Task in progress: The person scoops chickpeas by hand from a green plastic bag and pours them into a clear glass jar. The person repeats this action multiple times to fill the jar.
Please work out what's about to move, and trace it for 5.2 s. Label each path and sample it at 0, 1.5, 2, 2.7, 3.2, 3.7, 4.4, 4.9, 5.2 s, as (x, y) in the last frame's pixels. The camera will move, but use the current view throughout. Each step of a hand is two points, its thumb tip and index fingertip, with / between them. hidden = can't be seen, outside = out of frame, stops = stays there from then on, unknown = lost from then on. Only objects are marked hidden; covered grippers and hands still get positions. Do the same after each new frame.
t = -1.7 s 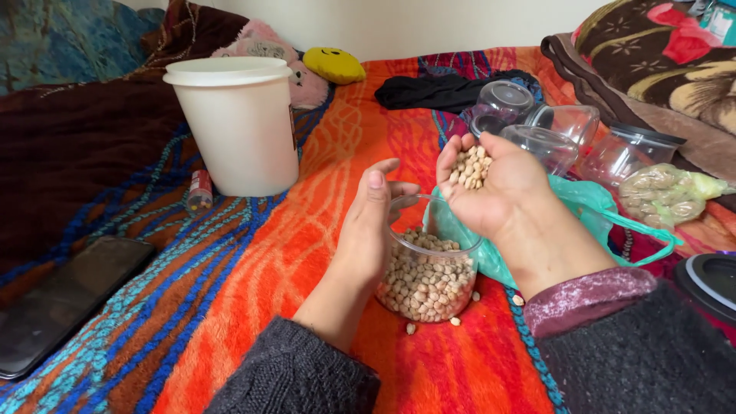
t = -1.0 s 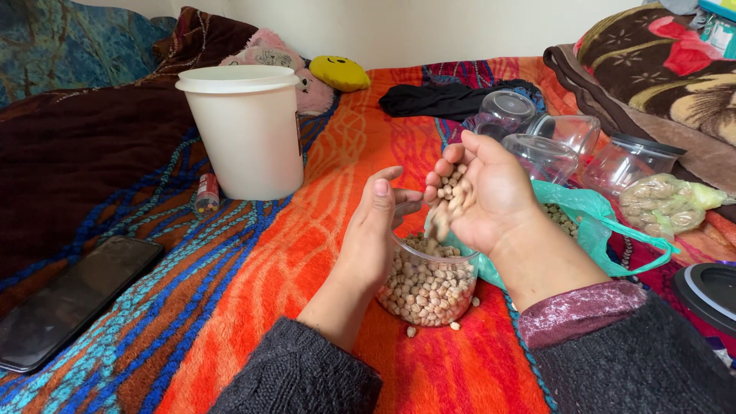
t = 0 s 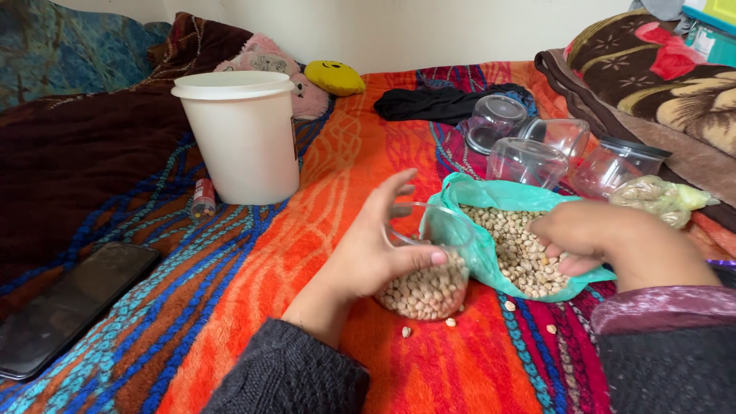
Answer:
left hand: (438, 252)/(405, 170) (439, 268)/(411, 197) (440, 268)/(411, 198) (440, 269)/(411, 197) (441, 268)/(411, 196) (434, 264)/(414, 200) (441, 269)/(410, 199) stops
right hand: (530, 222)/(541, 244) (494, 162)/(482, 157) (469, 152)/(449, 160) (474, 149)/(452, 161) (474, 145)/(447, 160) (518, 181)/(509, 207) (490, 202)/(488, 214) (532, 182)/(525, 183) (538, 174)/(526, 170)

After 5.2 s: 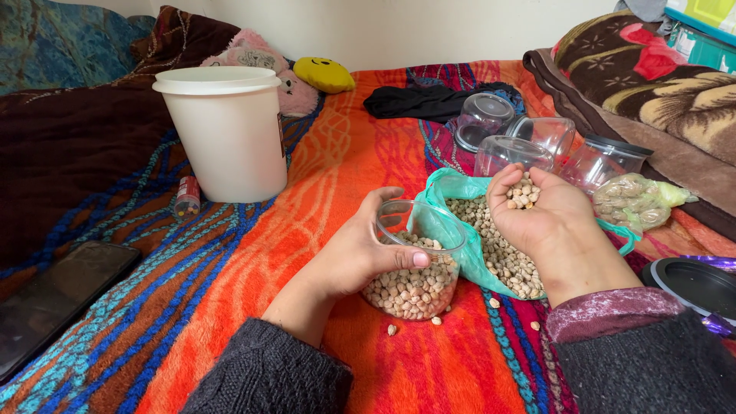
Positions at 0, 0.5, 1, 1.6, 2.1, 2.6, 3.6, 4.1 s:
handful of chickpeas: (522, 193) (537, 188) (537, 188) (488, 191) (481, 189) (477, 188) (469, 188) (464, 190)
right hand: (529, 172)/(518, 168) (555, 176)/(549, 160) (555, 179)/(549, 161) (504, 171)/(489, 165) (496, 165)/(479, 162) (495, 161)/(475, 161) (481, 157)/(464, 159) (475, 156)/(458, 158)

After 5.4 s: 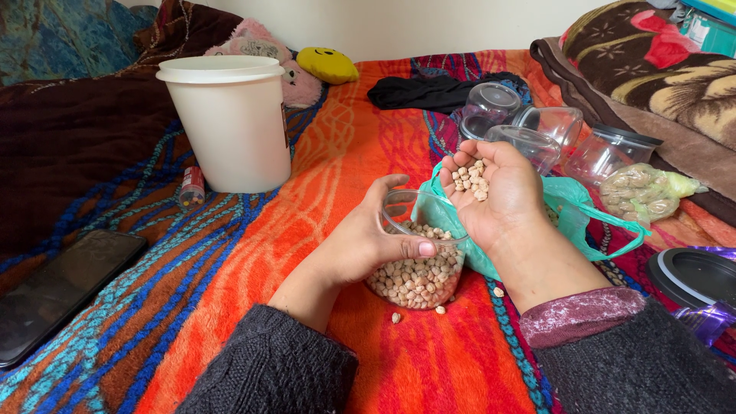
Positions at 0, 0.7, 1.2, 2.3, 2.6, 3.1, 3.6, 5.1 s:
handful of chickpeas: (470, 179) (457, 188) hidden hidden hidden hidden hidden hidden
right hand: (481, 143)/(464, 147) (467, 136)/(441, 147) (480, 124)/(434, 147) (522, 183)/(493, 202) (514, 196)/(491, 208) (520, 180)/(505, 165) (487, 156)/(463, 147) (476, 132)/(426, 140)

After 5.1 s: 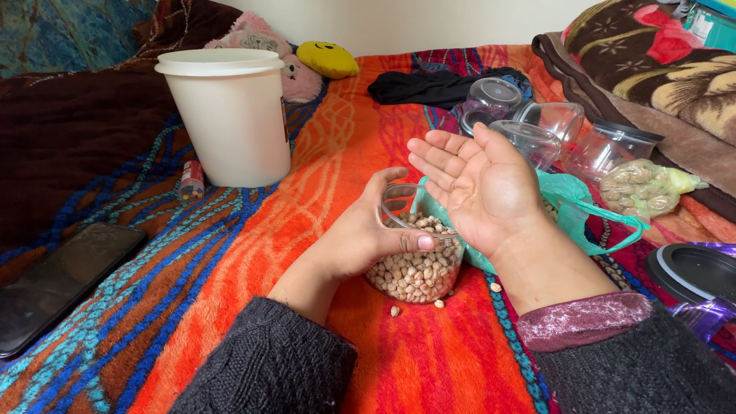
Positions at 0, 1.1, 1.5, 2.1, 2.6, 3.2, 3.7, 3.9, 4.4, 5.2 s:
clear jar of chickpeas: (416, 246) (417, 248) (417, 248) (413, 249) (413, 247) (406, 238) (405, 239) (409, 240) (405, 237) (401, 232)
left hand: (439, 245)/(406, 172) (428, 246)/(406, 174) (427, 245)/(405, 174) (437, 249)/(402, 174) (435, 245)/(400, 171) (435, 233)/(388, 163) (435, 233)/(390, 164) (435, 229)/(387, 165) (436, 223)/(386, 163) (431, 222)/(379, 162)
right hand: (477, 124)/(427, 132) (537, 299)/(536, 299) (506, 329)/(498, 318) (431, 192)/(428, 178) (458, 279)/(465, 286) (439, 292)/(458, 300) (438, 195)/(440, 173) (463, 245)/(461, 245) (440, 294)/(454, 295) (433, 292)/(440, 293)

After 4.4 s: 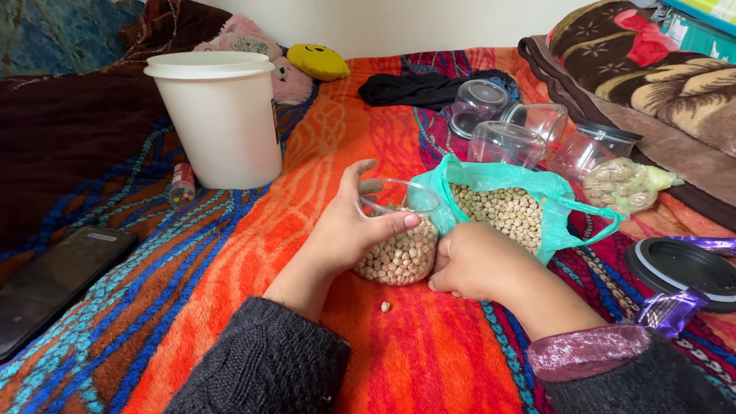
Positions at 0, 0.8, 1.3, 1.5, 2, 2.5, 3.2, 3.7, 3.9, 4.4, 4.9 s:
left hand: (426, 219)/(378, 163) (422, 219)/(371, 162) (419, 215)/(375, 162) (391, 180)/(379, 163) (382, 182)/(382, 173) stops
right hand: (431, 288)/(445, 289) (425, 286)/(432, 287) (409, 169)/(406, 157) (400, 184)/(397, 163) (386, 323)/(391, 319) (407, 190)/(399, 184) (476, 222)/(468, 218) (505, 155)/(485, 154) (514, 132)/(473, 136) (487, 114)/(419, 144) (496, 106)/(427, 128)

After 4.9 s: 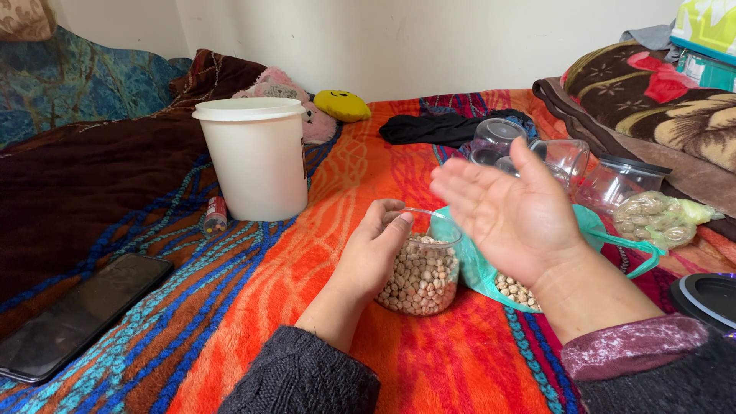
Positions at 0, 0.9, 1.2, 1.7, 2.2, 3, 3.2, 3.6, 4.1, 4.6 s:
right hand: (521, 140)/(451, 162) (546, 203)/(517, 232) (573, 211)/(559, 220) (545, 181)/(482, 194) (534, 164)/(462, 185) (530, 149)/(450, 169) (528, 147)/(444, 166) (534, 222)/(533, 245) (510, 283)/(509, 264) (516, 194)/(504, 190)

